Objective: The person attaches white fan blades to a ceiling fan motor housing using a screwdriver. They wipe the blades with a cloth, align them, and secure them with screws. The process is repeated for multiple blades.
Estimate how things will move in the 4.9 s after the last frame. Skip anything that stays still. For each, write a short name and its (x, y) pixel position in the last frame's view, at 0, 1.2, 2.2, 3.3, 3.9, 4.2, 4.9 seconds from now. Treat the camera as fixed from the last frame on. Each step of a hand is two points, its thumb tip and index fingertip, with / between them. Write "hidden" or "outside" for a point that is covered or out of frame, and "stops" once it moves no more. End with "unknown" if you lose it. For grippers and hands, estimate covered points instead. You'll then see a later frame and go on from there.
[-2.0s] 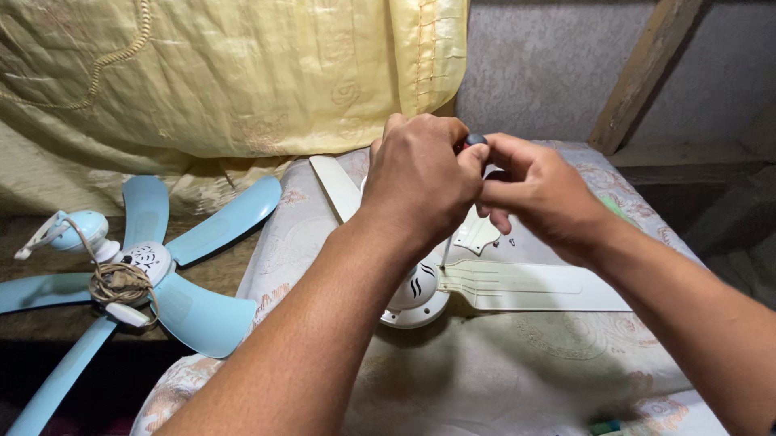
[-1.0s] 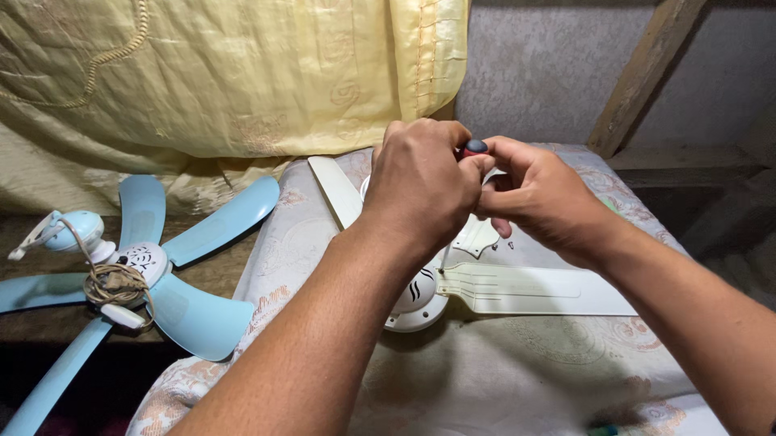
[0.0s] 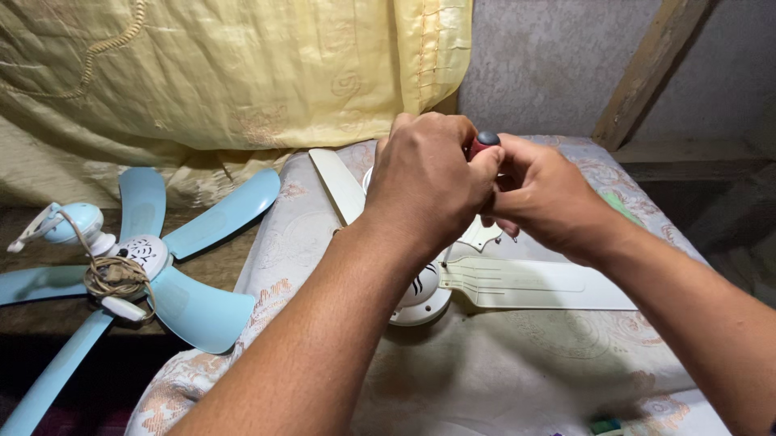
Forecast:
red-handled screwdriver: (477, 173) (481, 177) (470, 174) (468, 178) (469, 173) (484, 171) (514, 245)
left hand: (493, 153)/(471, 170) (506, 166)/(473, 173) (480, 157)/(469, 169) (483, 160)/(469, 175) (483, 157)/(474, 173) (496, 143)/(477, 147) (408, 97)/(404, 133)
right hand: (470, 197)/(466, 176) (466, 215)/(472, 209) (474, 198)/(468, 195) (465, 202)/(462, 203) (463, 199)/(462, 192) (482, 186)/(471, 176) (498, 224)/(499, 234)

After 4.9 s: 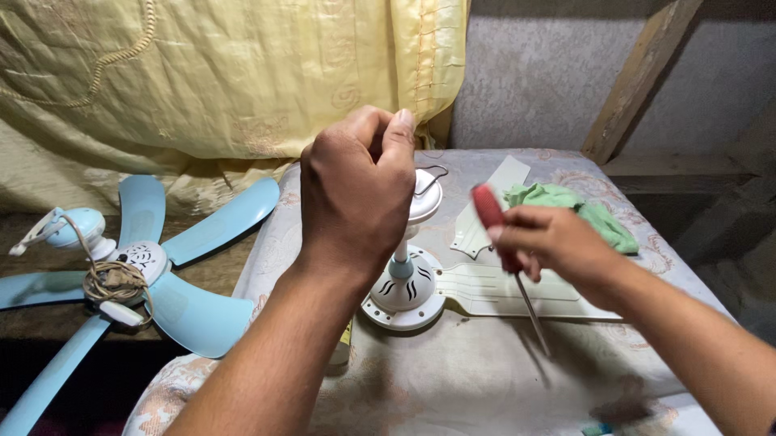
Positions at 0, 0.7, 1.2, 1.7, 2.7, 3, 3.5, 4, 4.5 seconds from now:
red-handled screwdriver: (509, 257) (495, 333) (426, 331) (405, 333) (405, 322) (400, 322) (390, 298) (396, 270) (404, 253)
small dark screw: (508, 250) (508, 250) (508, 250) (502, 244) (433, 291) (429, 292) (427, 289) (438, 291) (438, 291)
left hand: (404, 115)/(401, 148) (467, 308)/(440, 321) (377, 296)/(375, 327) (352, 302)/(358, 335) (354, 290)/(358, 324) (351, 288)/(354, 324) (344, 265)/(353, 295) (390, 246)/(382, 244) (425, 239)/(409, 244)
right hand: (493, 236)/(494, 245) (484, 336)/(463, 334) (530, 245)/(527, 245) (510, 247)/(514, 249) (441, 291)/(443, 293) (439, 292)/(442, 296) (438, 289)/(443, 294) (457, 252)/(450, 256) (465, 257)/(455, 259)

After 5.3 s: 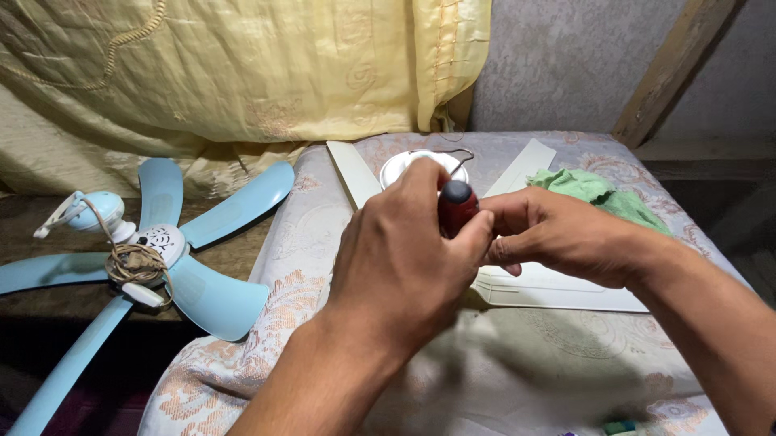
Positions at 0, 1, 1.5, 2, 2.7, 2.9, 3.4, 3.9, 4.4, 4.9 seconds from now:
red-handled screwdriver: (457, 222) (483, 194) (485, 193) (488, 195) (488, 194) (492, 195) (501, 196) stops
left hand: (484, 211)/(449, 202) (497, 192)/(478, 164) (520, 188)/(494, 161) (516, 195)/(495, 172) (506, 186)/(497, 170) (523, 190)/(505, 173) (526, 192)/(506, 183) (529, 193)/(505, 185) (530, 191)/(508, 186) (524, 196)/(496, 189)
right hand: (476, 257)/(472, 262) (478, 233)/(470, 224) (485, 230)/(477, 213) (492, 243)/(481, 229) (486, 241)/(478, 231) (487, 235)/(482, 226) (476, 238)/(471, 224) (474, 239)/(470, 224) (479, 245)/(473, 237) (471, 236)/(477, 242)

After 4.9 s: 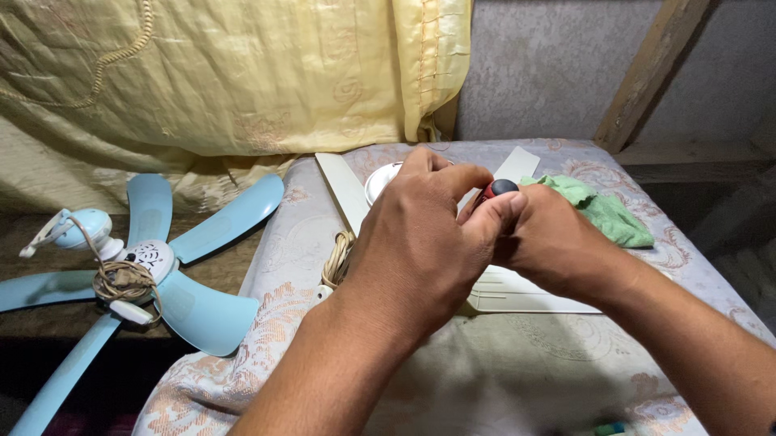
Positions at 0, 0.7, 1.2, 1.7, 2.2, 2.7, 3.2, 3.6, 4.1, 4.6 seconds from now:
red-handled screwdriver: hidden hidden hidden hidden hidden hidden hidden (452, 238) (443, 225) (446, 220)
white ceiling fan: (380, 182) (380, 182) (380, 182) (380, 182) (380, 182) (380, 182) (380, 182) (380, 182) (424, 278) (425, 278)
left hand: (510, 203)/(483, 196) (496, 187)/(479, 180) (484, 185)/(472, 182) (492, 187)/(471, 179) (497, 193)/(476, 188) (489, 191)/(465, 180) (485, 189)/(463, 178) (435, 180)/(421, 146) (435, 185)/(424, 167) (429, 183)/(419, 165)
right hand: (461, 242)/(467, 248) (474, 255)/(465, 237) (469, 245)/(463, 239) (475, 243)/(475, 238) (467, 244)/(465, 247) (472, 247)/(466, 244) (464, 243)/(455, 234) (466, 239)/(449, 226) (462, 236)/(454, 217) (468, 237)/(461, 223)

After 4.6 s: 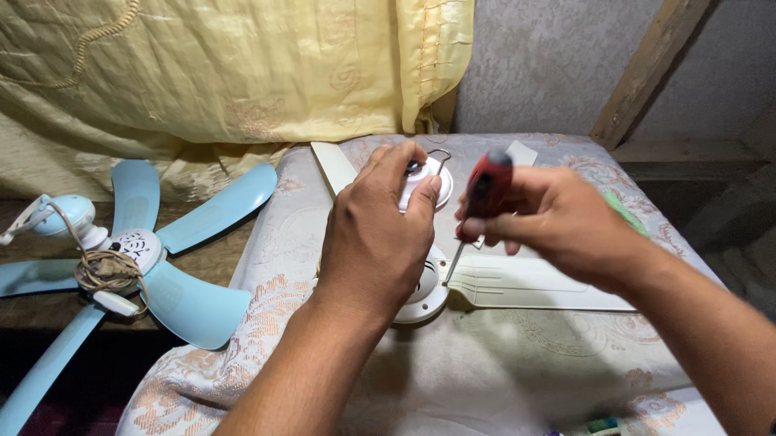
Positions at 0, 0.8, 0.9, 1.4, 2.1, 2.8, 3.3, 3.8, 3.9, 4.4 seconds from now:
red-handled screwdriver: (474, 218) (529, 227) (530, 231) (542, 241) stops
green cloth: (621, 211) (621, 211) (621, 211) (621, 211) (577, 184) (597, 121) (562, 290) (570, 298) (608, 305) (561, 303)
white ceiling fan: (426, 276) (428, 271) (426, 270) (428, 265) (404, 261) (404, 261) (404, 261) (404, 261) (404, 261) (409, 264)
left hand: (431, 176)/(421, 157) (436, 178)/(426, 157) (438, 178)/(427, 156) (442, 185)/(419, 157) (413, 244)/(340, 171) (440, 304)/(423, 319) (496, 280)/(487, 271) (502, 250)/(513, 282) (552, 260)/(507, 256) (416, 266)/(390, 270)
right hand: (469, 234)/(462, 219) (526, 243)/(508, 222) (521, 250)/(509, 230) (551, 197)/(551, 186) (591, 198)/(598, 183) (633, 124)/(620, 117) (565, 246)/(531, 239) (514, 314)/(505, 264) (533, 287)/(521, 255) (544, 285)/(552, 261)

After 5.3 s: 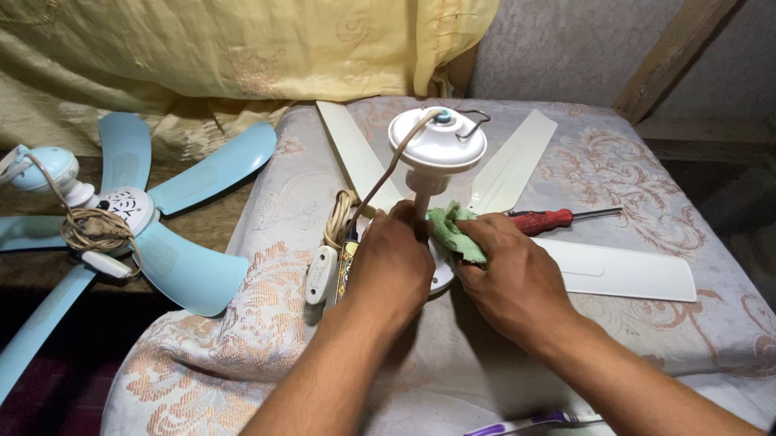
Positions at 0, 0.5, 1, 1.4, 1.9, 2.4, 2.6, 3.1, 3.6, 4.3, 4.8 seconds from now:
green cloth: (457, 234) (463, 239) (470, 238) (468, 248) (453, 242) (461, 212) (456, 225) (467, 245) (526, 252) (567, 263) (485, 255)
white ceiling fan: (421, 234) (424, 228) (436, 210) (436, 210) (428, 246) (431, 250) (431, 252) (430, 250) (434, 248) (437, 245) (419, 242)
left hand: (413, 240)/(418, 229) (414, 233)/(421, 229) (445, 197)/(431, 226) (517, 129)/(450, 82) (481, 133)/(459, 142) (486, 142)/(451, 119) (484, 137)/(447, 115) (481, 138)/(444, 117) (477, 140)/(445, 128) (478, 137)/(447, 128) (460, 140)/(447, 148)
right hand: (461, 265)/(458, 223) (467, 269)/(470, 244) (460, 265)/(462, 229) (488, 285)/(470, 238) (456, 268)/(459, 221) (448, 229)/(453, 197) (446, 242)/(445, 221) (464, 264)/(461, 224) (533, 263)/(536, 240) (572, 269)/(570, 254) (496, 273)/(493, 237)

